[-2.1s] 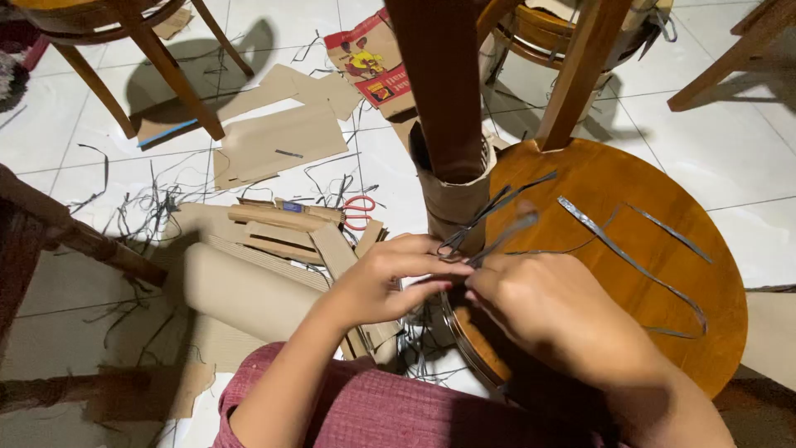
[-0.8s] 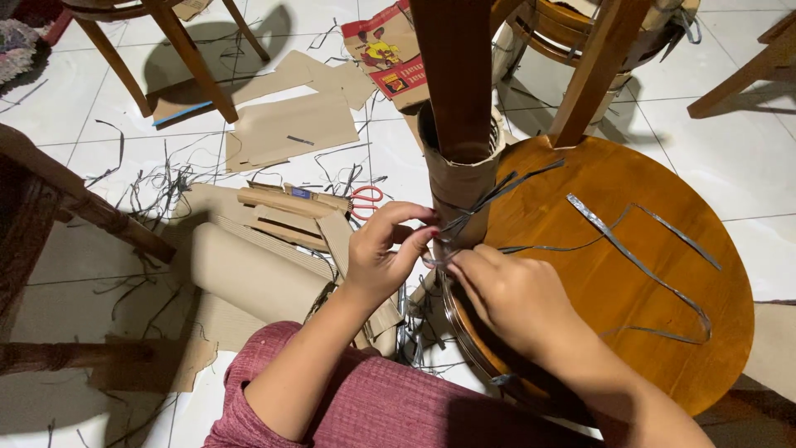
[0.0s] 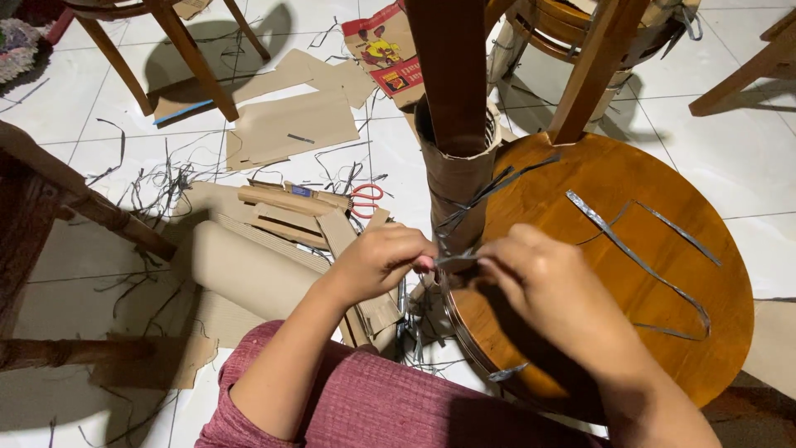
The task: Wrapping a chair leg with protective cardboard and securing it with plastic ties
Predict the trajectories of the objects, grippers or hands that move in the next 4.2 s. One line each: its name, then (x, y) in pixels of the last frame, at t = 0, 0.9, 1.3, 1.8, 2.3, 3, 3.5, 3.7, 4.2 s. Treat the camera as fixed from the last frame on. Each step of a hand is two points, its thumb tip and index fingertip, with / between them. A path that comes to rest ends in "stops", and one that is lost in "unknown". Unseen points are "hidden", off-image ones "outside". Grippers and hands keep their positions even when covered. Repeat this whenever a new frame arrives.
dark plastic tie strip: (453, 261) (468, 253) (446, 242) (466, 248) (455, 243) (451, 234) stops
left hand: (433, 260)/(433, 262) (436, 251)/(437, 268) (448, 247)/(438, 228) (458, 251)/(452, 238) (456, 250)/(456, 252) (440, 247)/(445, 241) (453, 246)/(433, 205) (451, 238)/(424, 197) (452, 238)/(428, 188)
right hand: (482, 270)/(476, 262) (528, 248)/(522, 251) (489, 230)/(499, 240) (503, 273)/(503, 286) (463, 256)/(457, 250) (475, 263)/(463, 247) (469, 254)/(460, 240) (470, 250)/(463, 235) (467, 238)/(464, 234)

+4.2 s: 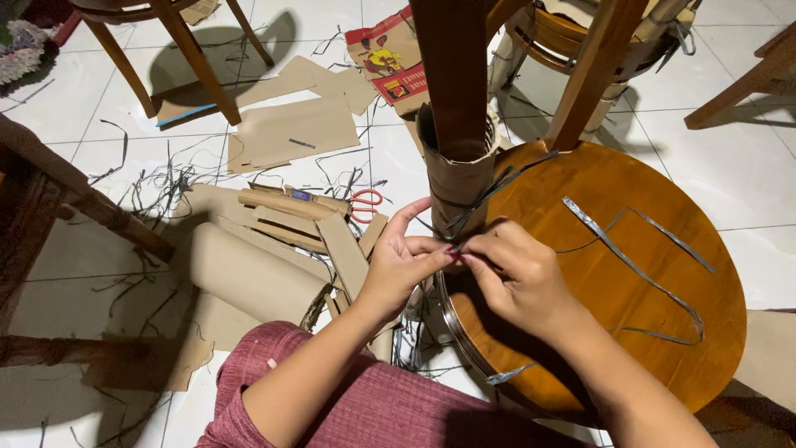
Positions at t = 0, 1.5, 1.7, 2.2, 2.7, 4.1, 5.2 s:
dark plastic tie strip: (456, 249) (478, 262) (482, 264) (462, 261) (474, 291) (451, 248) (449, 271)
left hand: (451, 252)/(428, 200) (447, 275)/(452, 263) (454, 283)/(458, 281) (425, 264)/(424, 284) (468, 301)/(470, 295) (425, 270)/(421, 273) (439, 276)/(445, 276)
right hand: (467, 254)/(464, 249) (540, 235)/(532, 214) (554, 254)/(546, 239) (518, 231)/(526, 234) (486, 308)/(489, 303) (492, 249)/(490, 244) (469, 276)/(463, 270)

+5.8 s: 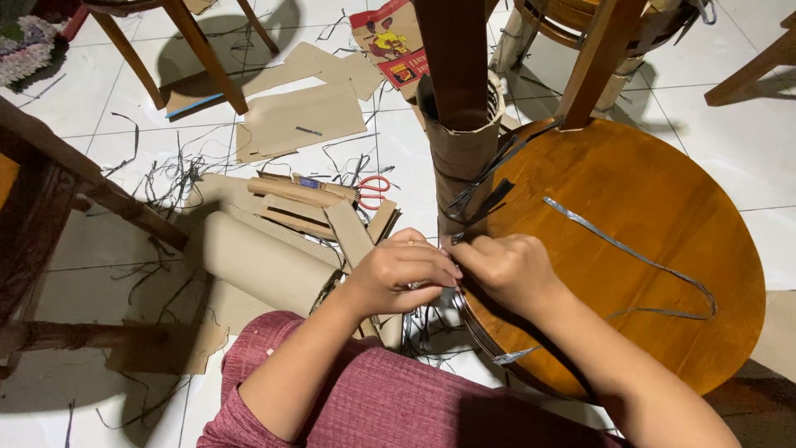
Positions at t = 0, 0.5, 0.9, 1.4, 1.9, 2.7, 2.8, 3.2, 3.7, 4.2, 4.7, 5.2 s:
dark plastic tie strip: (453, 268) (459, 265) (454, 270) (463, 265) (454, 247) (465, 243) (463, 243) (477, 254) (454, 256) (466, 249) (465, 243) (464, 242)
left hand: (450, 286)/(452, 288) (438, 281)/(436, 285) (444, 285)/(440, 287) (441, 281)/(425, 295) (420, 266)/(408, 284) (451, 241)/(454, 242) (454, 242)/(460, 248) (458, 244)/(455, 238) (458, 259)/(451, 255) (461, 252)/(455, 253) (463, 249)/(457, 246) (461, 255)/(449, 231)
right hand: (460, 255)/(458, 252) (486, 257)/(489, 263) (476, 286)/(484, 288) (494, 278)/(500, 281) (499, 235)/(507, 235) (498, 230)/(505, 231) (495, 231)/(503, 232) (517, 259)/(514, 258) (456, 285)/(457, 291) (473, 262)/(478, 256) (472, 262)/(473, 260) (479, 255)/(480, 257)

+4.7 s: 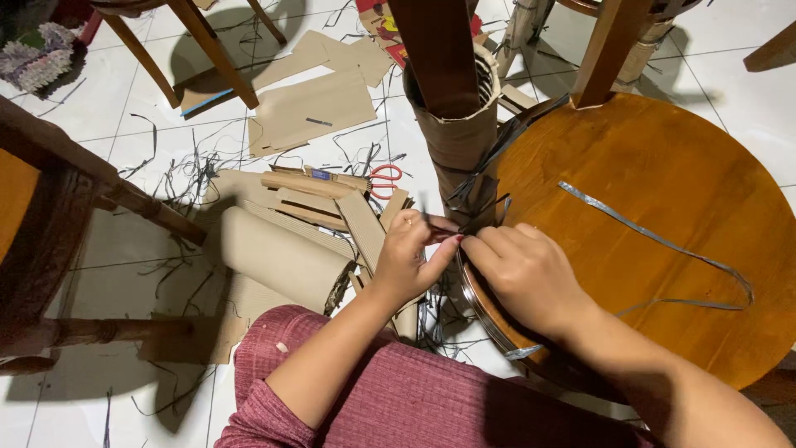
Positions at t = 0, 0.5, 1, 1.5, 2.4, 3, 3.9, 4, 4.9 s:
wooden chair with round seat: (632, 221) (632, 221) (632, 221) (632, 221) (632, 221) (646, 235) (650, 236) (648, 235) (639, 263)
rolled cardboard sleeve: (460, 149) (460, 149) (460, 149) (460, 149) (460, 149) (470, 158) (476, 153) (475, 154) (492, 189)
dark plastic tie strip: (458, 233) (459, 231) (460, 241) (465, 249) (473, 224) (507, 229) stops
long silvery plastic tie strip: (679, 249) (679, 249) (679, 249) (679, 249) (679, 249) (622, 306) (571, 339) (568, 342) (578, 386)
left hand: (458, 239)/(452, 236) (458, 245)/(443, 221) (457, 250)/(424, 211) (461, 260)/(429, 230) (439, 242)/(422, 224) (455, 259)/(437, 202) (461, 259)/(440, 202) (461, 259)/(440, 204) (453, 198)/(467, 200)
right hand: (465, 252)/(468, 250) (474, 244)/(476, 246) (473, 257)/(474, 251) (483, 259)/(482, 253) (516, 199)/(518, 195) (577, 242)/(581, 241) (536, 271)/(521, 269) (529, 275)/(516, 271) (500, 378)/(498, 351)

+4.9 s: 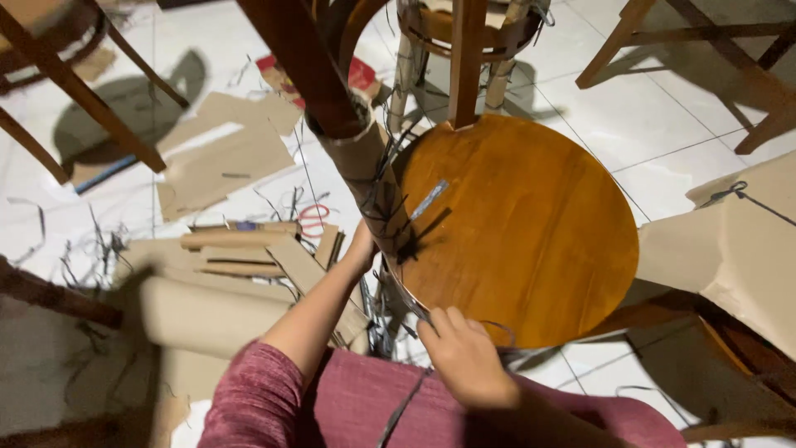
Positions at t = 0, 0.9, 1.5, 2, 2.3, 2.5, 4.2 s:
wooden chair with round seat: (510, 221) (512, 225) (493, 201) (495, 189) (500, 190) (501, 198) (493, 192)
rolled cardboard sleeve: (371, 178) (376, 195) (413, 208) (423, 200) (448, 227) (450, 241) (536, 214)
long silvery plastic tie strip: (479, 326) (502, 302) (542, 263) (547, 260) (534, 251) (536, 252) hidden
left hand: (369, 205)/(385, 207) (377, 215)/(396, 219) (374, 220)/(394, 222) (378, 228)/(401, 229) (387, 234)/(410, 237) (389, 238)/(412, 239) (379, 207)/(401, 231)
right hand: (429, 345)/(423, 323) (441, 325)/(428, 295) (496, 320)/(484, 277) (508, 305)/(496, 255) (519, 306)/(507, 248) (521, 313)/(507, 253) (491, 264)/(532, 228)

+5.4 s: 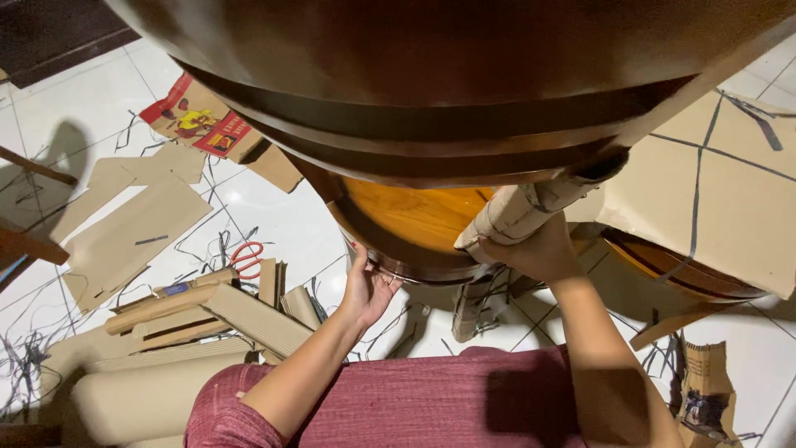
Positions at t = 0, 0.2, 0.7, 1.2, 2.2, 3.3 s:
wooden chair with round seat: (454, 187) (448, 190) (452, 191) (460, 187) (449, 175) (429, 160)
rolled cardboard sleeve: (529, 208) (531, 210) (530, 215) (538, 224) (503, 241) (522, 181)
left hand: (352, 242)/(386, 249) (356, 241)/(389, 247) (358, 242)/(387, 248) (338, 198)/(319, 198) (362, 178)/(340, 191) (396, 190)/(382, 190)
right hand: (481, 251)/(500, 208) (490, 256)/(506, 212) (490, 257)/(509, 223) (417, 288)/(428, 278) (380, 252)/(383, 234) (438, 222)/(434, 214)

